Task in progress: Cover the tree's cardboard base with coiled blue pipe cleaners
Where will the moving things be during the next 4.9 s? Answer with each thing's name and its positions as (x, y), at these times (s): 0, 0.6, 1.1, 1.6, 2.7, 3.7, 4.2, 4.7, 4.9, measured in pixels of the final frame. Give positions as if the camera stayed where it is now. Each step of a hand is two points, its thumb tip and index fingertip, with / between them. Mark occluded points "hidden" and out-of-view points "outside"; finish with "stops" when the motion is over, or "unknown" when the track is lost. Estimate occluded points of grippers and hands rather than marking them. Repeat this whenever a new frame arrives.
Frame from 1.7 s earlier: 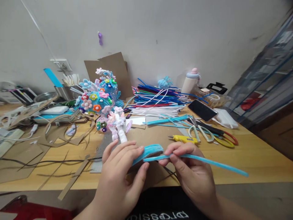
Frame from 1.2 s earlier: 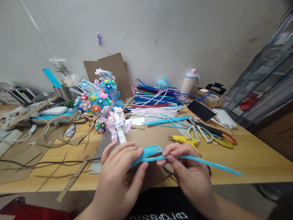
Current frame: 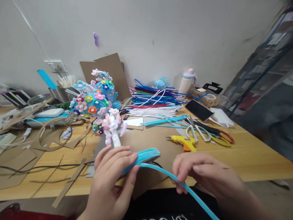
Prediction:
blue pipe cleaner: (174, 178) (162, 165) (159, 172) (159, 173) (151, 164) (154, 159) (154, 158) (159, 153) (160, 155)
left hand: (131, 167)/(139, 161) (132, 169)/(139, 163) (132, 170)/(138, 163) (131, 170)/(139, 163) (131, 170)/(137, 164) (128, 170)/(135, 163) (126, 171)/(134, 165) stops
right hand: (187, 173)/(180, 185) (164, 168)/(170, 178) (163, 176)/(168, 191) (160, 180)/(158, 181) (159, 168)/(153, 170) (156, 159)/(158, 163) (156, 155)/(157, 158) (158, 154)/(159, 154) (158, 156)/(151, 145)

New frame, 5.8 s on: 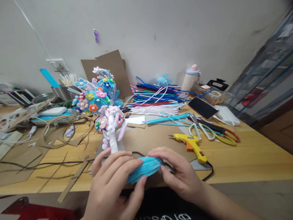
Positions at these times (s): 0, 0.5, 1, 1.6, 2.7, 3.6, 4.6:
blue pipe cleaner: (160, 163) (160, 163) (165, 166) (164, 167) (165, 165) (166, 167) (161, 169)
left hand: (137, 173)/(142, 165) (134, 175)/(143, 165) (135, 176)/(142, 168) (135, 176)/(142, 169) (133, 175)/(139, 166) (134, 174)/(141, 167) (135, 179)/(139, 164)
right hand: (161, 168)/(150, 158) (160, 168)/(150, 157) (159, 172)/(149, 157) (157, 174)/(147, 160) (154, 184)/(162, 177) (153, 187)/(146, 155) (150, 176)/(145, 165)

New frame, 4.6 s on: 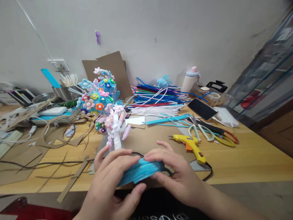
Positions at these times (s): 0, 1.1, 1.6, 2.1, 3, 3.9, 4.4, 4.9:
pipe cleaner tree with blue-wrapped cardboard base: (136, 170) (140, 173) (137, 167) (137, 164) (135, 167) (130, 162) (129, 164) (130, 157)
blue pipe cleaner: (161, 169) (161, 171) (157, 167) (157, 167) (157, 167) (158, 165) (158, 165) (158, 159)
left hand: (135, 178)/(139, 164) (140, 175)/(145, 164) (139, 173)/(143, 159) (139, 167)/(141, 159) (139, 179)/(140, 159) unknown
right hand: (150, 175)/(145, 165) (151, 180)/(146, 164) (151, 172)/(146, 161) (151, 173)/(145, 159) (154, 172)/(147, 161) (155, 168)/(148, 160) (155, 169)/(148, 160) (157, 158)/(151, 151)

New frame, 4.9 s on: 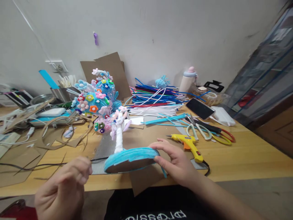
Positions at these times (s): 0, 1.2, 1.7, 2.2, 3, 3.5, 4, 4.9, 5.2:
pipe cleaner tree with blue-wrapped cardboard base: (128, 156) (129, 157) (129, 158) (129, 158) (136, 166) (137, 168) (137, 169) stops
blue pipe cleaner: (156, 158) (156, 159) (156, 159) (156, 160) (156, 166) (153, 171) (146, 175) (148, 174) (150, 173)
left hand: (76, 167)/(85, 179) (96, 175)/(103, 179) (82, 175)/(90, 189) (95, 179)/(96, 185) (140, 168)/(141, 160) (142, 168)/(143, 162) (143, 168)/(144, 164) stops
right hand: (155, 158)/(149, 151) (156, 160)/(149, 152) (156, 160)/(149, 152) (156, 161)/(149, 153) (152, 170)/(146, 161) (156, 169)/(152, 170) (152, 168)/(149, 173) (154, 167)/(150, 173) (154, 167)/(146, 169)

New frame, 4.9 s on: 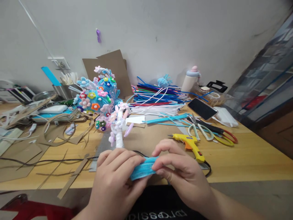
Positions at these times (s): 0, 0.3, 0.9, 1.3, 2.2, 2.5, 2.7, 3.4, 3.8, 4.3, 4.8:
pipe cleaner tree with blue-wrapped cardboard base: (140, 168) (140, 168) (142, 168) (142, 168) (142, 168) (142, 168) (138, 165) (142, 169) (150, 165) (149, 157) (149, 156)
blue pipe cleaner: (150, 172) (151, 171) (162, 170) (145, 175) (154, 170) (148, 173) (162, 168) (173, 176) (176, 178) (162, 165) (160, 165)
left hand: (147, 167)/(147, 163) (146, 166)/(147, 164) (148, 166)/(148, 164) (149, 169)/(149, 162) (149, 166)/(149, 163) (148, 166)/(148, 162) (144, 166)/(144, 160) (142, 174)/(139, 167) (143, 173)/(138, 167) (142, 167)/(135, 150) (145, 164)/(145, 154)
right hand: (156, 166)/(152, 171) (156, 165)/(148, 167) (161, 160)/(161, 168) (150, 172)/(146, 175) (158, 158)/(155, 165) (151, 166)/(152, 171) (166, 149)/(164, 154) (207, 158)/(172, 139) (209, 153)/(188, 135) (177, 151)/(181, 134) (175, 152)/(179, 135)

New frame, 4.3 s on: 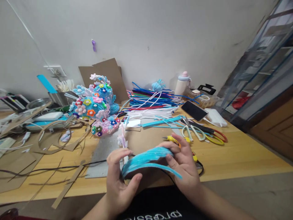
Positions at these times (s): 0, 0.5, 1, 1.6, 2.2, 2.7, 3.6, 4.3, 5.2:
pipe cleaner tree with blue-wrapped cardboard base: (143, 159) (142, 158) (143, 155) (143, 149) (143, 148) (145, 149) (147, 152) (147, 155) (148, 155)
blue pipe cleaner: (154, 166) (153, 166) (153, 162) (153, 155) (147, 169) (158, 160) (158, 165) (163, 169) (163, 169)
left hand: (136, 170)/(129, 153) (139, 166)/(139, 156) (135, 162)/(140, 154) (137, 159)/(143, 146) (138, 157)/(145, 145) (139, 157)/(147, 146) (142, 161)/(150, 153) (141, 164)/(149, 153) (141, 165)/(149, 154)
right hand: (168, 152)/(172, 136) (166, 153)/(169, 137) (164, 151)/(164, 137) (166, 162)/(162, 156) (161, 189)/(152, 195) (169, 164)/(171, 161) (170, 172)/(168, 172) (208, 137)/(214, 145) (192, 128)/(195, 127)

